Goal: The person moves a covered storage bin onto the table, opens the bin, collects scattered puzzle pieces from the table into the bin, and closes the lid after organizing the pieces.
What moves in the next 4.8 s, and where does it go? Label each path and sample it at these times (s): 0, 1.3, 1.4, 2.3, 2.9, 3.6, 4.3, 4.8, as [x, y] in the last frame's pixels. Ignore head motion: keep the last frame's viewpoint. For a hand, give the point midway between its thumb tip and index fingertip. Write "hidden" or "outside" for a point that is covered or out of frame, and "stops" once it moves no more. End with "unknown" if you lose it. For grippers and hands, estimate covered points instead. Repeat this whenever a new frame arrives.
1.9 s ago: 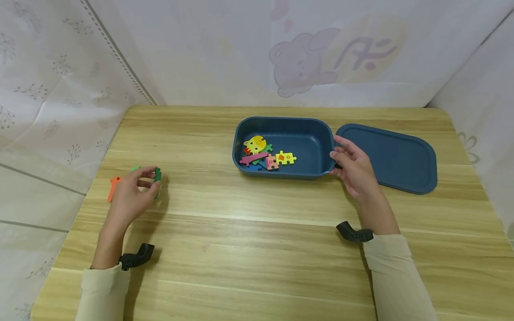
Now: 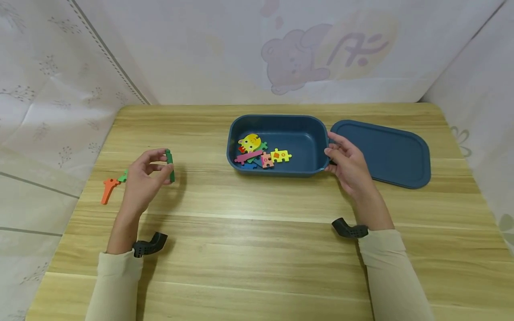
long dark green puzzle piece: [170, 165] [191, 152] [193, 151] [210, 144] [226, 139] [232, 141] [248, 166] [248, 166]
left hand: [178, 158] [200, 146] [202, 144] [221, 136] [237, 139] [248, 138] [251, 140] [233, 145]

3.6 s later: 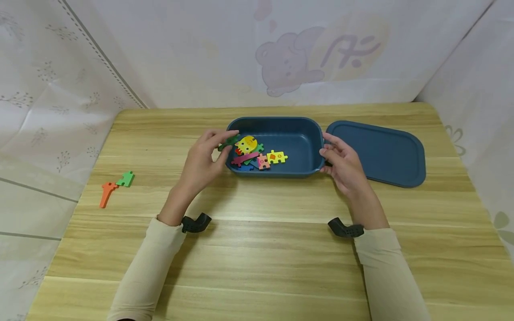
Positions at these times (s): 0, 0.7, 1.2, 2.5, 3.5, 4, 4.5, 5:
long dark green puzzle piece: [228, 143] [244, 167] stops
left hand: [243, 140] [247, 142] [229, 147] [174, 157] [141, 169] [141, 172] [139, 175] [136, 170]

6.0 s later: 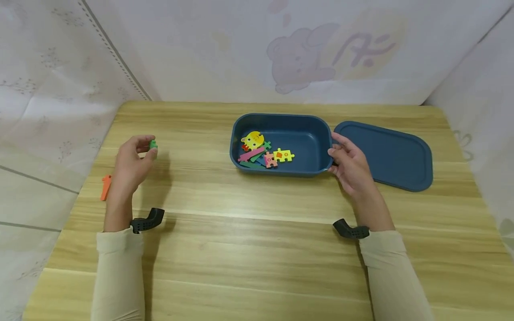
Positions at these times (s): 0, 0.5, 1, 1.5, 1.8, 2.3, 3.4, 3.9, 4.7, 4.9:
light green puzzle piece: [153, 145] [169, 150] [174, 146] [179, 144] [186, 141] [197, 140] [212, 136] [221, 136] [238, 135] [242, 136]
left hand: [162, 142] [178, 144] [183, 140] [189, 141] [197, 138] [208, 137] [222, 131] [232, 131] [248, 129] [252, 132]

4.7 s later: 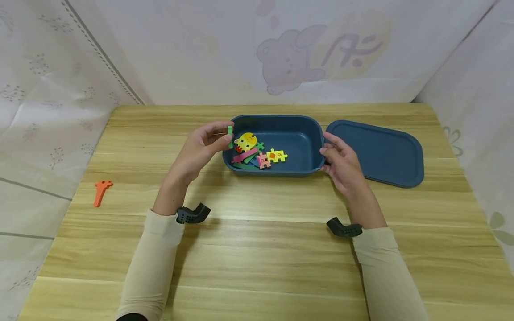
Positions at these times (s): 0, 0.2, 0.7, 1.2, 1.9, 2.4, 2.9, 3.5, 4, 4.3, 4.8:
light green puzzle piece: [230, 136] [235, 138] [238, 132] [245, 137] [258, 159] stops
left hand: [240, 131] [244, 133] [249, 131] [257, 137] [245, 135] [229, 139] [210, 146] [185, 158] [169, 166] [162, 170] [151, 173]

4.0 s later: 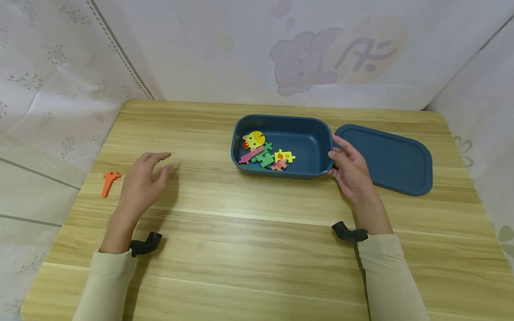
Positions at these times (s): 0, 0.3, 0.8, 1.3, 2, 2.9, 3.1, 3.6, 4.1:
long orange puzzle piece: [108, 182] [108, 182] [108, 182] [109, 181] [111, 181] [109, 176] [108, 175] [108, 171] [113, 163]
left hand: [178, 162] [171, 165] [159, 168] [140, 170] [124, 176] [120, 174] [119, 172] [119, 168] [122, 161]

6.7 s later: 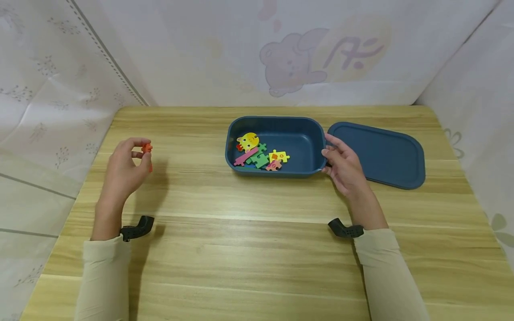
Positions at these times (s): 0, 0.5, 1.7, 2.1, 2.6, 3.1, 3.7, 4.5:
long orange puzzle piece: [148, 154] [159, 152] [192, 147] [198, 144] [213, 140] [228, 138] [242, 139] [249, 154]
left hand: [156, 149] [167, 144] [202, 138] [209, 134] [223, 131] [239, 130] [256, 137] [254, 136]

